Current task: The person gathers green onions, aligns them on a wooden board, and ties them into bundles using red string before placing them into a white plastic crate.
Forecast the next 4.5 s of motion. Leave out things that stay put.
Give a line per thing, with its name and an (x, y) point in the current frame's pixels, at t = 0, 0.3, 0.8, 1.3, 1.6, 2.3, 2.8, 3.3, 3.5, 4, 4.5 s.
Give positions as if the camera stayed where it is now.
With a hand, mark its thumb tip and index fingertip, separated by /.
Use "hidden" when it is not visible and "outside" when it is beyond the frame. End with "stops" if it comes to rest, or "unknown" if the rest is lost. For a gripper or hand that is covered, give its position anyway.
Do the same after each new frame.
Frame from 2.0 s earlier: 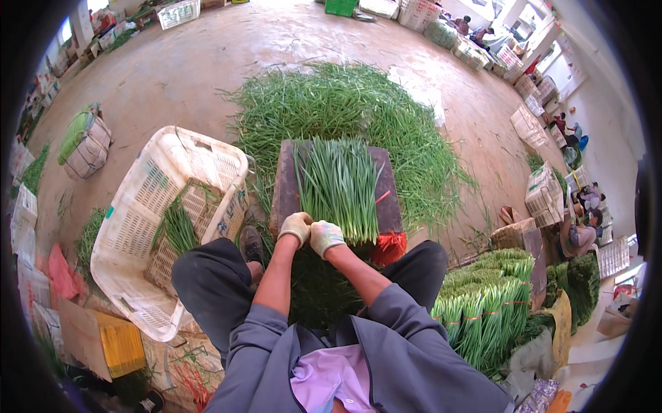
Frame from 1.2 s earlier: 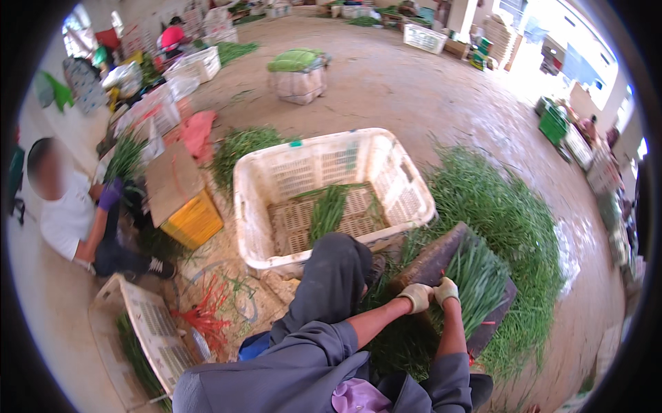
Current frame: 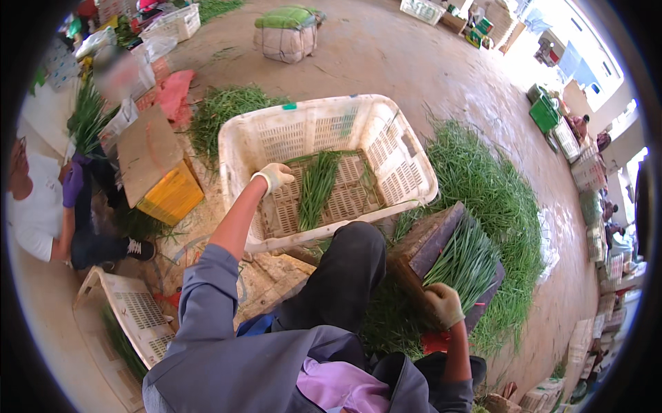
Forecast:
bunch of green onions: (318, 188) (312, 193) (306, 191) (390, 152) (451, 240) (454, 244) (489, 274) (505, 284) (500, 287) (501, 295) (490, 295)
left hand: (293, 177)/(288, 174) (321, 211)/(297, 200) (301, 211)/(300, 207) (355, 220)/(381, 190) (402, 289)/(431, 262) (426, 250)/(431, 205) (404, 280)/(408, 272) (416, 253)/(414, 231) (440, 276)/(438, 248) (442, 265)/(443, 269) (402, 239)/(403, 244)
right hand: (427, 294)/(426, 290) (407, 320)/(407, 317) (404, 314)/(405, 309) (422, 231)/(420, 206) (475, 210)/(468, 196) (457, 227)/(454, 221) (530, 247)/(517, 255) (541, 255)/(528, 259) (538, 262)/(524, 267) (534, 276)/(520, 279) (525, 274)/(510, 279)

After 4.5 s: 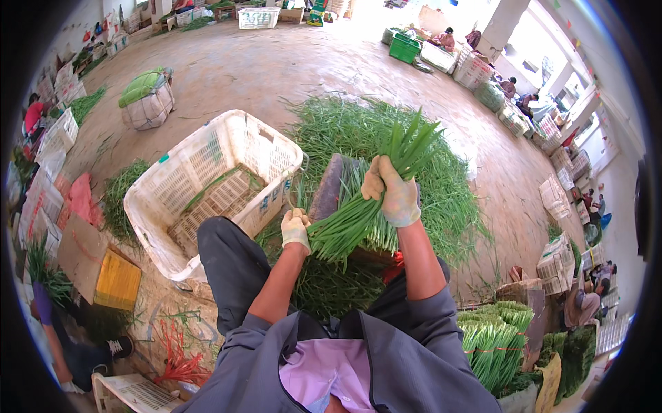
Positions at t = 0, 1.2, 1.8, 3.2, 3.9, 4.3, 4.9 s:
bunch of green onions: (372, 194) (378, 180) (395, 168) (245, 189) (234, 203) (249, 203) (237, 201)
left hand: (295, 207)/(300, 211) (324, 219)/(326, 215) (303, 223)/(290, 205) (252, 174)/(254, 174) (235, 185)/(241, 183) (242, 187)/(251, 183) (226, 186)/(235, 183)
right hand: (383, 155)/(373, 169) (386, 133)/(380, 146) (402, 116)/(395, 131) (309, 229)/(312, 224) (330, 248)/(335, 245) (304, 216)/(305, 216) (339, 243)/(337, 245)

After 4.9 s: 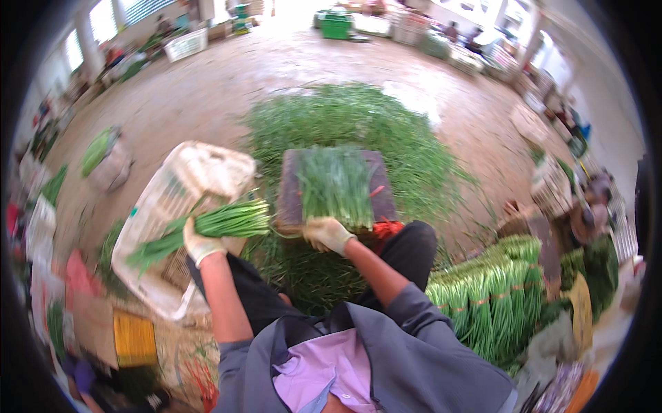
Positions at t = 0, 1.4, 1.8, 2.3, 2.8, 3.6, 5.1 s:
bunch of green onions: (204, 229) (202, 229) (200, 238) (217, 237) (235, 226) (228, 228) (224, 234)
left hand: (189, 219)/(196, 214) (189, 219)/(189, 211) (180, 230)/(182, 218) (199, 219)/(203, 210) (229, 212)/(236, 200) (231, 218)/(230, 206) (215, 225)/(219, 204)
right hand: (308, 235)/(308, 238) (277, 239)/(275, 229) (299, 246)/(294, 229) (279, 273)/(279, 270) (261, 272)/(267, 228) (305, 257)/(305, 249) (305, 240)/(304, 235)

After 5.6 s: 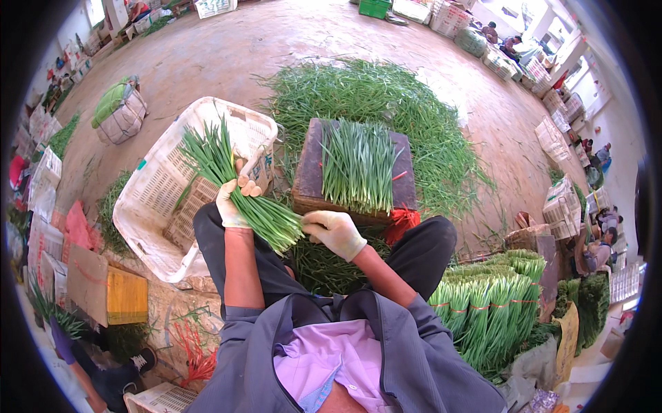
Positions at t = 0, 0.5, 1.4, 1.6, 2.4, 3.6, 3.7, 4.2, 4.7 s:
bunch of green onions: (240, 191) (242, 194) (250, 181) (267, 181) (258, 189) (261, 178) (259, 180) (253, 176) (278, 176)
left hand: (231, 183)/(238, 162) (232, 182)/(239, 163) (257, 186)/(264, 163) (274, 192)/(281, 169) (255, 178)/(255, 167) (270, 175)/(267, 165) (269, 175)/(265, 165) (265, 179)/(265, 170) (291, 195)/(292, 186)
right hand: (309, 233)/(307, 215) (310, 237)/(307, 227) (337, 236)/(337, 230) (307, 189)/(309, 184) (423, 177)/(417, 175) (378, 165)/(356, 176) (375, 172)/(354, 183) (347, 235)/(343, 227) (282, 162)/(284, 158)

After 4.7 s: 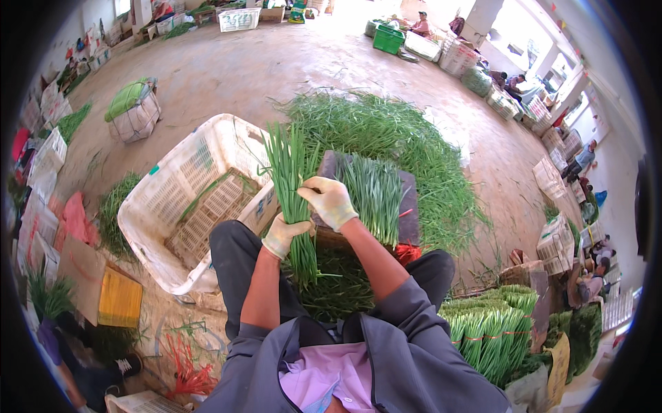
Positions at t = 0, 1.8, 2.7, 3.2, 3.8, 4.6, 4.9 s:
bunch of green onions: (295, 204) (261, 213) (264, 216) (259, 213) (288, 205) (267, 216) (257, 210)
left hand: (306, 224)/(307, 216) (259, 200)/(264, 202) (255, 201)/(256, 204) (261, 200)/(266, 200) (272, 205)/(292, 197) (274, 207)/(276, 204) (256, 196)/(261, 195)
right hand: (302, 192)/(303, 188) (329, 232)/(334, 224) (363, 238)/(359, 237) (316, 252)/(326, 220) (297, 241)/(296, 239) (347, 214)/(341, 213) (351, 265)/(349, 255)

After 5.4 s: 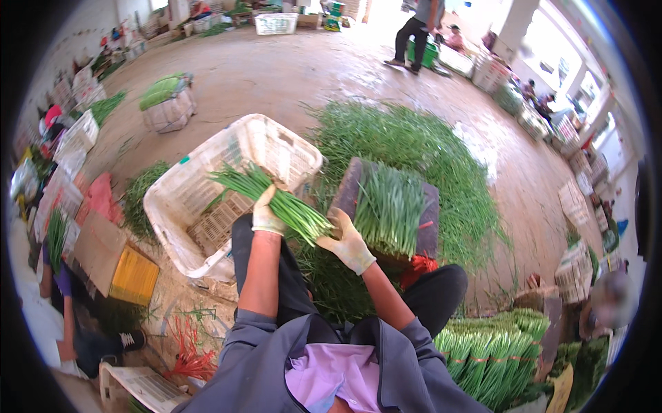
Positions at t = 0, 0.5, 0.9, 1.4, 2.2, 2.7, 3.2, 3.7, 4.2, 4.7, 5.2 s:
bunch of green onions: (275, 202) (287, 179) (311, 209) (317, 214) (319, 212) (313, 213) (311, 213) (311, 212) (312, 211) (309, 210) (329, 187)
left hand: (275, 185)/(279, 181) (313, 192)/(315, 187) (310, 183)/(313, 185) (321, 193)/(322, 190) (331, 200)/(328, 194) (324, 205)/(323, 198) (320, 203)/(321, 199) (322, 200)/(322, 201) (321, 199)/(321, 201) (310, 193)/(310, 194) (259, 179)/(265, 172)
right hand: (320, 238)/(332, 209) (311, 237)/(326, 201) (333, 263)/(333, 247) (336, 271)/(335, 253) (330, 270)/(330, 253) (323, 269)/(324, 254) (320, 269)/(321, 255) (325, 269)/(324, 253) (323, 268)/(325, 252) (326, 266)/(329, 248) (364, 227)/(371, 210)

